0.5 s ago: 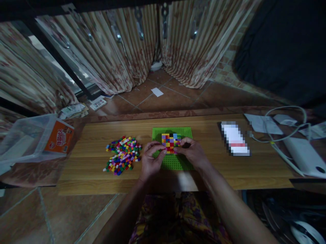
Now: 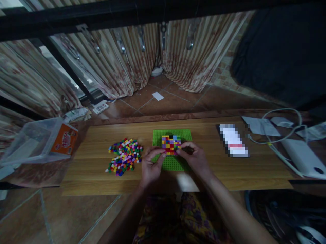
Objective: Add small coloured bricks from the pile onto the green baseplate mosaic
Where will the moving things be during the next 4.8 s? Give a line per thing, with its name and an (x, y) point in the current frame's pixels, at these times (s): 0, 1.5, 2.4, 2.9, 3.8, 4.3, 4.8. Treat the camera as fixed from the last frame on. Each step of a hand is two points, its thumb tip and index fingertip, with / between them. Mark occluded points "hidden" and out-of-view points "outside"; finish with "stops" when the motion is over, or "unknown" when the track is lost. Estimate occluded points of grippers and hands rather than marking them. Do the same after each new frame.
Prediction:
small purple brick: hidden hidden hidden hidden hidden (111, 150) (156, 170)
left hand: (166, 155)/(166, 153) (160, 157)/(161, 154) (156, 171)/(157, 165) (114, 176)/(107, 168) (115, 169)/(112, 160) (111, 169)/(109, 162) (157, 174)/(157, 173)
right hand: (178, 150)/(181, 150) (176, 149)/(179, 147) (166, 164)/(165, 160) (131, 172)/(133, 151) (115, 147)/(117, 150) (112, 150)/(111, 151) (156, 170)/(156, 171)

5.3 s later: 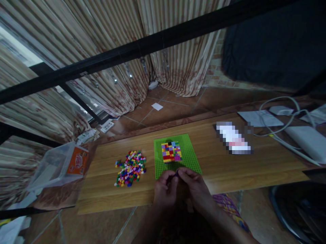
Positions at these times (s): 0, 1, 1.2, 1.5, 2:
small purple brick: (176, 174) (177, 153) stops
left hand: (177, 178)/(178, 179) (169, 179)/(170, 179) stops
right hand: (179, 171)/(178, 175) (182, 155)/(176, 155) (181, 156)/(177, 155) (179, 156)/(177, 156) (179, 151)/(180, 151)

